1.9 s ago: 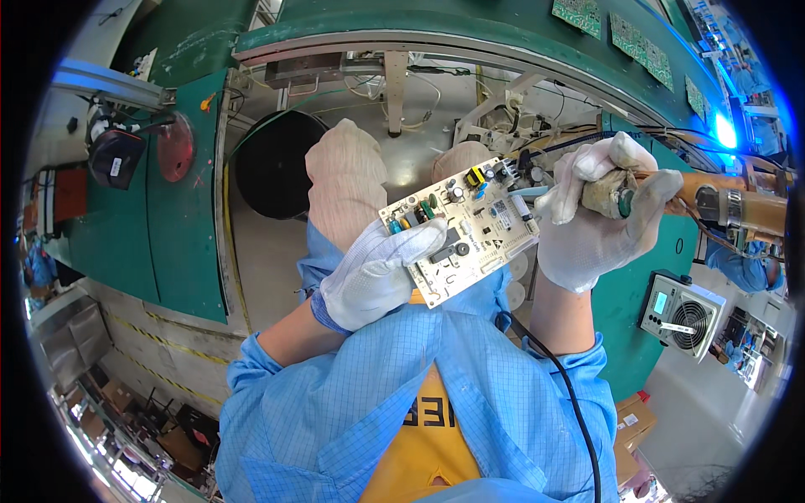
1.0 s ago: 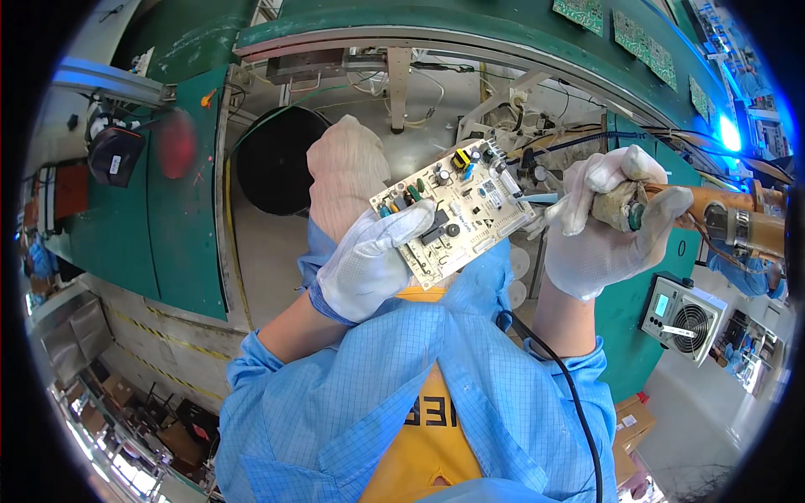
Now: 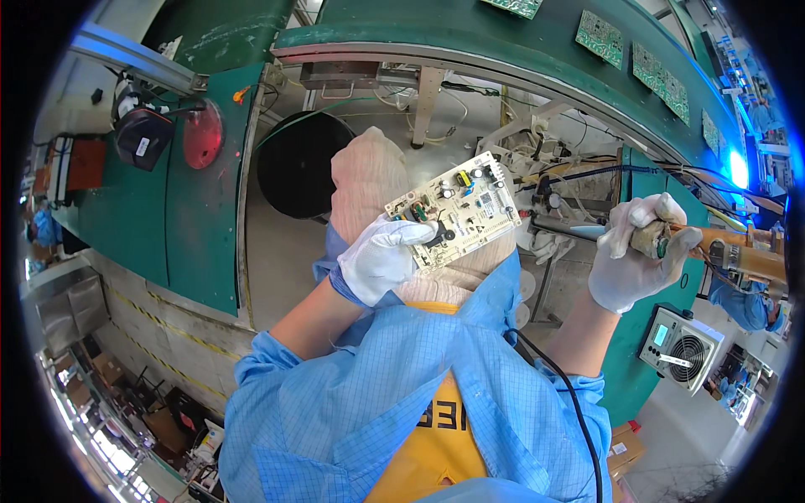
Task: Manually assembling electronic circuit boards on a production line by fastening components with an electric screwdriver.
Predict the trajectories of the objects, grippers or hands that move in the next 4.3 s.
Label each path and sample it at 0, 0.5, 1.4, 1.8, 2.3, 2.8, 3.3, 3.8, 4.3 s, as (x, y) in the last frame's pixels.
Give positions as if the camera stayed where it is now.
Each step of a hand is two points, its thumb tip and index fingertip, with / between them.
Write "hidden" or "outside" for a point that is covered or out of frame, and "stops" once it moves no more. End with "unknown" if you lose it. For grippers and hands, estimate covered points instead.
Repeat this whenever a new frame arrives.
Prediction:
cream and green circuit board: (454, 211) (445, 199) (214, 33) (231, 26) (217, 32) stops
cream and green circuit board: (513, 5) (513, 5) (513, 5) (513, 5) (513, 5) outside (468, 7) (201, 216) (186, 230)
hanging nozzle tool with orange hose: (650, 239) (653, 233) (661, 228) (629, 211) (628, 206) (634, 197) (656, 243) (646, 202) (648, 198)
left hand: (432, 227)/(453, 202) (420, 207)/(444, 193) (201, 29)/(203, 46) (218, 24)/(201, 43) (477, 14)/outside outside (334, 38)/(373, 22) (237, 206)/(231, 166) (208, 225)/(206, 201)
right hand: (696, 246)/(661, 196) (699, 241)/(666, 189) (671, 215)/(648, 188) (626, 196)/(627, 171) (627, 197)/(626, 185) (623, 199)/(631, 189) (680, 243)/(650, 214) (691, 195)/(655, 168) (690, 194)/(657, 161)

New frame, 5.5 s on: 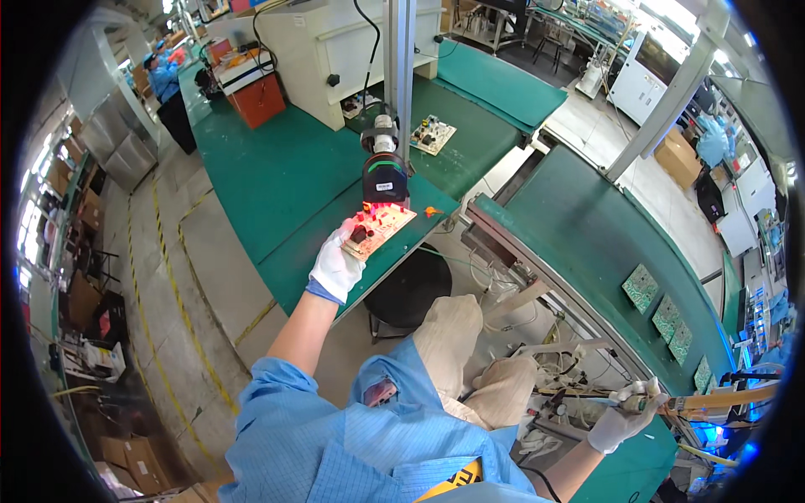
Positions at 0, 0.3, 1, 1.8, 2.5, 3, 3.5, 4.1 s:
cream and green circuit board: (376, 229) (388, 237) (533, 383) (538, 407) (536, 406) (536, 406) (533, 404) (525, 393)
hanging nozzle tool with orange hose: (635, 402) (634, 403) (613, 385) (614, 400) (617, 402) (620, 407) stops
left hand: (348, 225)/(354, 216) (360, 229)/(367, 220) (521, 387)/(537, 375) (527, 408)/(534, 408) (522, 400)/(532, 398) (527, 396)/(535, 394) (524, 389)/(532, 390) (512, 372)/(521, 375)
right hand: (662, 401)/(651, 379) (664, 400)/(653, 380) (644, 382)/(631, 360) (648, 402)/(628, 377) (640, 397)/(630, 376) (651, 412)/(635, 380) (645, 404)/(634, 382) (646, 414)/(635, 388)

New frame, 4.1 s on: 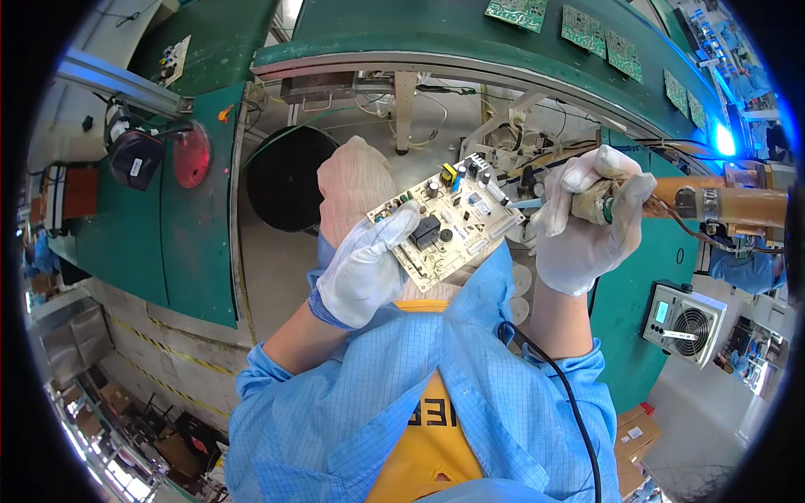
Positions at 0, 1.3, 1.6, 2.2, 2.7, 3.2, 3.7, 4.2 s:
cream and green circuit board: (445, 223) (339, 119) (221, 44) (217, 44) (186, 63) stops
cream and green circuit board: (516, 10) (516, 10) (516, 10) (516, 10) (511, 0) (429, 3) (217, 197) (195, 204)
hanging nozzle tool with orange hose: (594, 202) (625, 197) (628, 200) (631, 191) (636, 186) (630, 195) (622, 180) (620, 185)
left hand: (402, 212)/(427, 201) (330, 132)/(342, 101) (211, 46)/(208, 49) (209, 53)/(192, 84) (528, 44)/outside outside (215, 211)/(216, 189) (193, 211)/(198, 197)
right hand: (646, 192)/(600, 150) (673, 189)/(636, 163) (673, 195)/(636, 165) (672, 185)/(636, 162) (673, 180)/(637, 156) (668, 192)/(633, 164) (667, 163)/(626, 147) (676, 165)/(634, 147)

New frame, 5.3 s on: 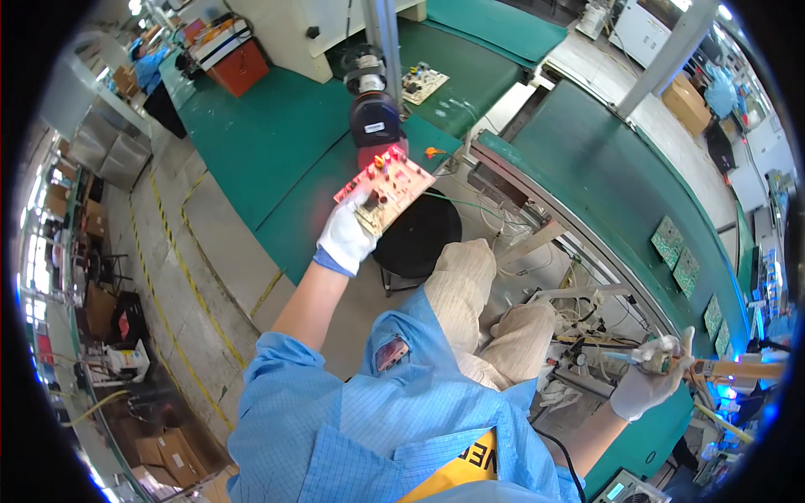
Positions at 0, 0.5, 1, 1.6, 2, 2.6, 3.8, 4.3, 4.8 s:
cream and green circuit board: (386, 190) (555, 339) (558, 366) (554, 361) (554, 365) (555, 362) (548, 344) (536, 326) (478, 100)
hanging nozzle tool with orange hose: (655, 362) (637, 356) (634, 363) (642, 362) (638, 364) (640, 367) (641, 369) (648, 365) (655, 376)
left hand: (365, 184)/(379, 177) (538, 351)/(555, 333) (552, 368)/(559, 362) (547, 358)/(553, 359) (545, 357)/(555, 355) (550, 347)/(558, 350) (544, 323)/(555, 328) (526, 319)/(537, 323) (480, 95)/(469, 89)
right hand: (689, 360)/(689, 327) (666, 351)/(663, 318) (660, 355)/(651, 330) (670, 361)/(659, 333) (664, 354)/(655, 332) (662, 362)/(658, 338) (666, 365)/(658, 340) (679, 372)/(666, 341) (682, 378)/(669, 355)

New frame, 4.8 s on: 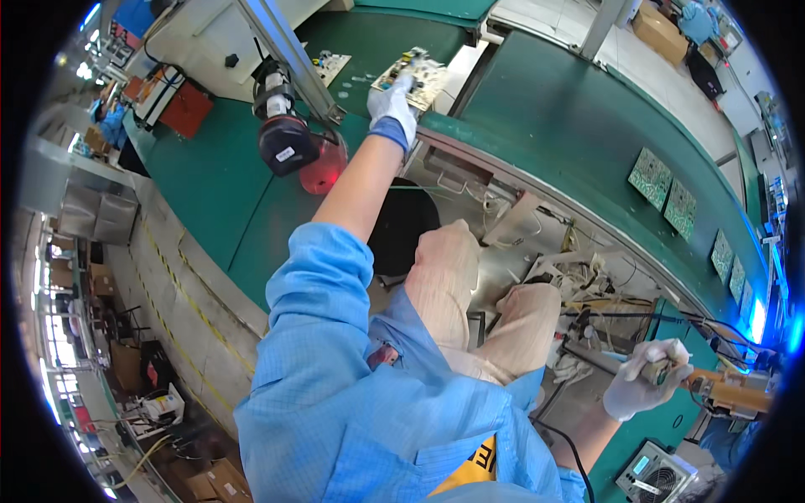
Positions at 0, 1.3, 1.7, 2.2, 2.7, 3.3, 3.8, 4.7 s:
cream and green circuit board: (411, 79) (349, 78) stops
cream and green circuit board: (650, 177) (653, 172) (573, 188) (352, 229) (321, 224) (309, 203) (376, 231) (555, 383)
hanging nozzle tool with orange hose: (655, 371) (665, 369) (658, 363) (660, 351) (661, 359) (660, 365) (654, 365) (638, 380)
left hand: (410, 74)/(399, 69) (652, 202)/(656, 173) (567, 194)/(577, 177) (340, 237)/(356, 221) (310, 229)/(326, 211) (290, 204)/(292, 191) (371, 236)/(384, 214) (546, 388)/(559, 373)
right hand: (688, 371)/(672, 346) (692, 368)/(677, 344) (689, 358)/(674, 340) (702, 347)/(679, 321) (692, 351)/(677, 334) (692, 359)/(678, 334) (696, 360)/(674, 335) (676, 375)/(658, 349)

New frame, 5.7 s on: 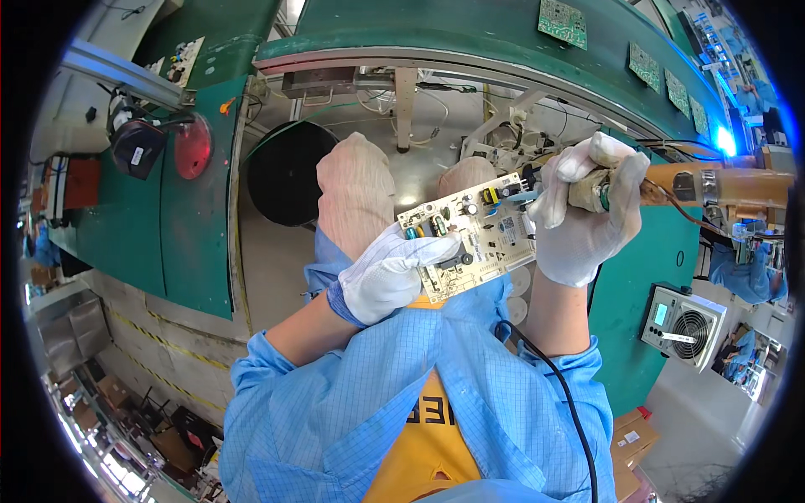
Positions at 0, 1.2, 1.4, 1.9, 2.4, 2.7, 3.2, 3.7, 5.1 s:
cream and green circuit board: (469, 238) (465, 236) (459, 227) (451, 218) (443, 206) (380, 138) (179, 29) (151, 39) (151, 39)
cream and green circuit board: (562, 23) (562, 23) (562, 23) (562, 23) (562, 23) (562, 23) (562, 23) (562, 23) (326, 115)
hanging nozzle tool with orange hose: (590, 191) (598, 197) (600, 199) (595, 204) (606, 198) (621, 193) (626, 190) (627, 162) (626, 187)
left hand: (451, 239)/(471, 240) (439, 226)/(461, 226) (435, 217)/(460, 216) (424, 203)/(452, 200) (420, 205)/(444, 199) (374, 147)/(398, 129) (227, 24)/(220, 29) (222, 23)/(173, 47) (290, 112)/(312, 96)
right hand: (642, 170)/(593, 141) (656, 187)/(604, 143) (654, 188)/(606, 152) (642, 185)/(602, 154) (666, 193)/(614, 148) (668, 188)/(634, 164) (667, 178)/(631, 161) (667, 152)/(628, 134) (668, 176)/(629, 151)

